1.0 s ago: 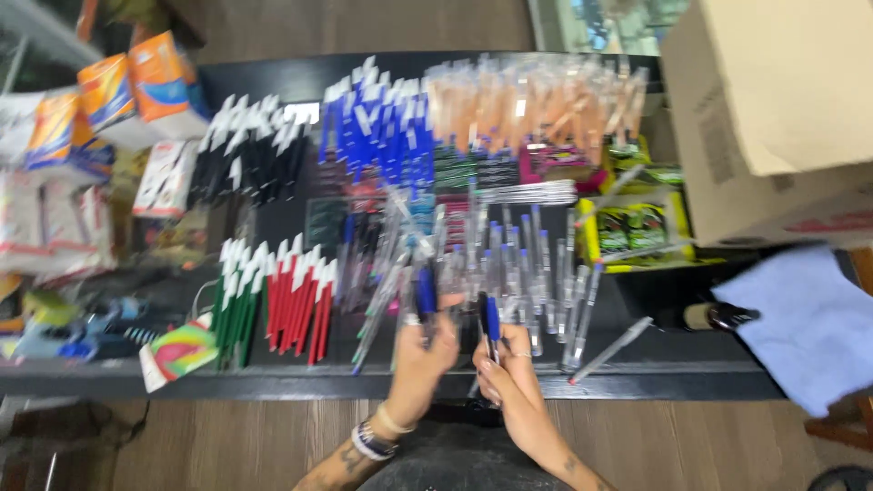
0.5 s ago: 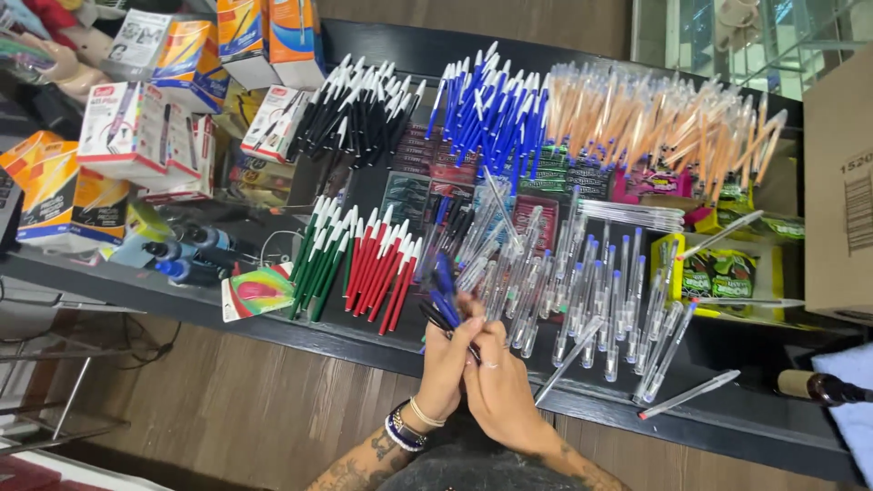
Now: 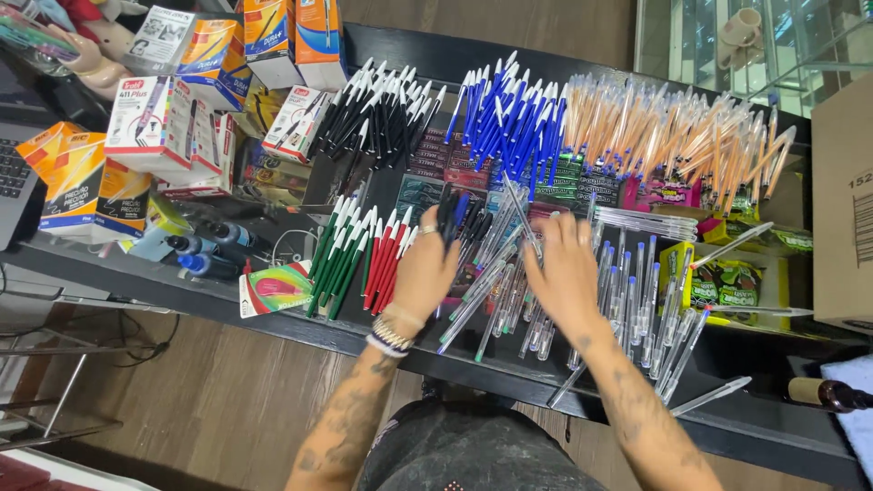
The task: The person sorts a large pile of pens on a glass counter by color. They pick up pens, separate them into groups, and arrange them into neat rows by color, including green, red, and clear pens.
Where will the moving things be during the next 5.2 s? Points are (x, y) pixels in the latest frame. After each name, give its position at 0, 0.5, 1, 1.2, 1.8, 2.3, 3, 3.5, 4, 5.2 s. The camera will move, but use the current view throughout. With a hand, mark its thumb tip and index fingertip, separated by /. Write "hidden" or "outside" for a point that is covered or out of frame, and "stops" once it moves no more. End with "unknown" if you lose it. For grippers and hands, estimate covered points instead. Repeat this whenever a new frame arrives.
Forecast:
bunch of blue- and black-capped pens: (450, 235) (466, 221) (468, 219) (472, 220) (467, 217) (471, 217) (467, 233) stops
bunch of clear pens with green ends: (484, 280) (484, 280) (484, 279) (494, 263) (506, 272) (520, 279) (525, 297) (533, 294) (526, 283) (531, 294)
clear pen: (522, 218) (560, 205) hidden hidden hidden hidden hidden hidden hidden hidden
few clear pens with clear caps: hidden (513, 218) (513, 218) (513, 218) (513, 218) (513, 218) (513, 218) (513, 218) (510, 234) (512, 272)
left hand: (468, 246)/(449, 232) (484, 233)/(451, 197) (492, 233)/(449, 191) (492, 236)/(467, 190) (506, 243)/(514, 224) (508, 231)/(516, 209) (509, 275)/(512, 253) (543, 390)/(519, 289) (537, 373)/(527, 299) (553, 361)/(531, 278)
right hand: (528, 248)/(533, 231) (560, 223)/(563, 215) (465, 331)/(473, 297) (457, 333)/(469, 304) (476, 333)/(488, 301) (492, 333)/(503, 301) (547, 318)/(535, 290) (589, 290)/(552, 264) (533, 198)/(507, 189) (567, 237)/(536, 235)

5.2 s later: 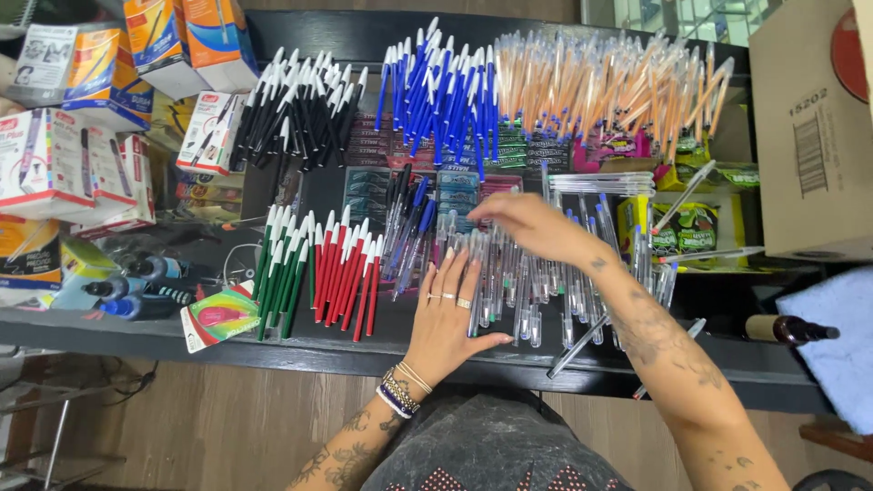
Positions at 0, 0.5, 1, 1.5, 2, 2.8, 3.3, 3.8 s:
bunch of clear pens with green ends: (479, 280) (485, 272) (464, 287) (469, 286) (473, 269) stops
clear pen: hidden hidden (506, 266) (508, 256) (507, 237) stops
clear pen with blue tip: (547, 198) (547, 198) (547, 198) (547, 198) (547, 198) (547, 198) (547, 207) (547, 274)
left hand: (512, 342)/(478, 263) (491, 302)/(485, 263) (444, 322)/(438, 286) (483, 357)/(467, 288) (526, 362)/(531, 298) (532, 343)/(528, 294) (530, 340)/(529, 295) (528, 341)/(541, 304)
right hand: (508, 215)/(477, 217) (525, 310)/(511, 300) (508, 306)/(497, 308) (519, 222)/(526, 208) (556, 228)/(553, 216) (527, 242)/(531, 234) (531, 239)/(532, 234) (534, 276)/(540, 272)

